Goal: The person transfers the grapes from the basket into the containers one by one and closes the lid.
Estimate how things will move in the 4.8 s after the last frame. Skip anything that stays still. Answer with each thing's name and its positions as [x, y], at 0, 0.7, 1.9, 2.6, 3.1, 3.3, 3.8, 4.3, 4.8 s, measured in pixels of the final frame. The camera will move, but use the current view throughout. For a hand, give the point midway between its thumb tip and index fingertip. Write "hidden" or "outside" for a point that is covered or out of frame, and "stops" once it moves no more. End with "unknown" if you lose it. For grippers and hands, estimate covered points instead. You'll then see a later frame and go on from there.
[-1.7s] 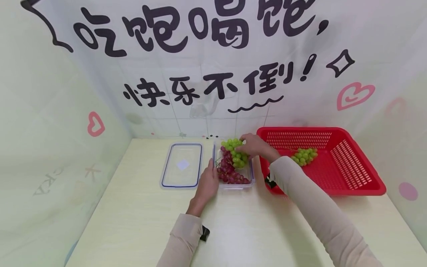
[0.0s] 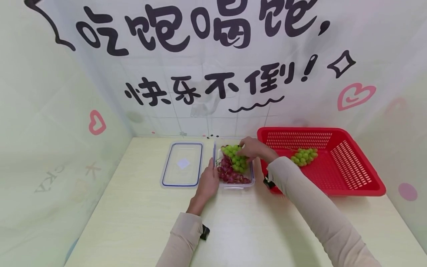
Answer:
bunch of green grapes: [304, 157] [304, 157] [304, 157] [304, 157] [304, 157] [304, 157] [298, 157] [298, 158] [295, 156]
right hand: [232, 151] [235, 146] [264, 136] [281, 143] [291, 148] [293, 151] [294, 155] stops

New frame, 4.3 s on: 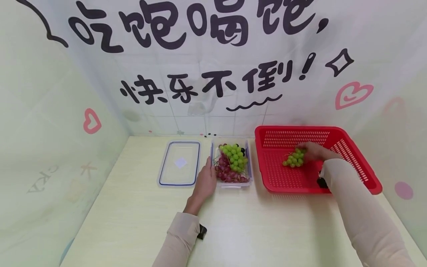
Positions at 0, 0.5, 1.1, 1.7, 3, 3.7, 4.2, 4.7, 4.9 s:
bunch of green grapes: [296, 158] [294, 156] [291, 151] [285, 137] [251, 127] [234, 137] [229, 134] [226, 135] [225, 138]
right hand: [292, 155] [292, 156] [290, 150] [284, 137] [253, 124] [235, 132] [230, 130] [228, 132] [226, 134]

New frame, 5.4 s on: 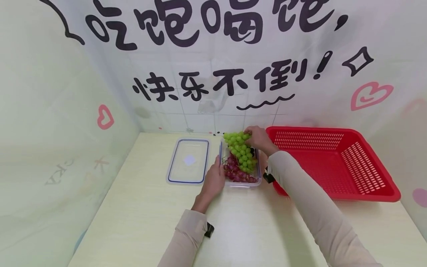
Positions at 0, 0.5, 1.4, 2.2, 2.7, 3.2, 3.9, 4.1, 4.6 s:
left hand: [214, 160] [215, 159] [215, 159] [215, 159] [215, 158] [213, 157] [192, 154] [180, 154] [168, 159]
right hand: [238, 138] [236, 138] [237, 136] [241, 139] [241, 136] [239, 130] [219, 137] [213, 142] [199, 158]

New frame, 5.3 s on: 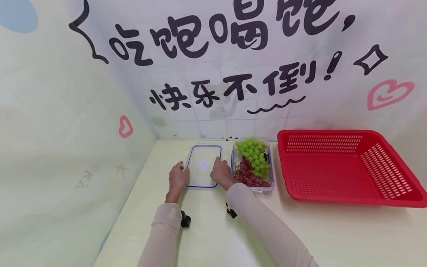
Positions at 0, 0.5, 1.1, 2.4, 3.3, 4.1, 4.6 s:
clear plastic lid with blue trim: [203, 166] [203, 165] [201, 163] [202, 155] [206, 147] [211, 136] [215, 132]
left hand: [179, 165] [180, 165] [178, 163] [179, 157] [182, 152] [189, 143] [193, 141]
right hand: [209, 167] [211, 163] [210, 162] [212, 155] [219, 147] [228, 137] [232, 135]

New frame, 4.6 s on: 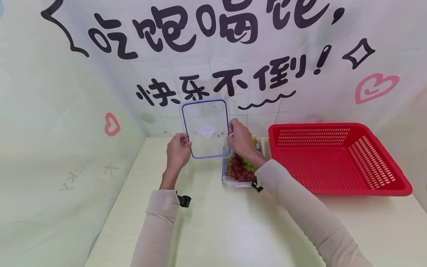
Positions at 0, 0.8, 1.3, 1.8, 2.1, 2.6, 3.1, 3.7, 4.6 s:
clear plastic lid with blue trim: [206, 130] [211, 126] [222, 130] [233, 137] [236, 139] [240, 143] [241, 148] [242, 154] [243, 156]
left hand: [183, 140] [189, 137] [199, 136] [206, 138] [210, 138] [215, 144] [217, 143] [222, 146] [223, 148]
right hand: [224, 133] [227, 128] [238, 129] [248, 132] [250, 133] [253, 133] [246, 137] [249, 145] [251, 147]

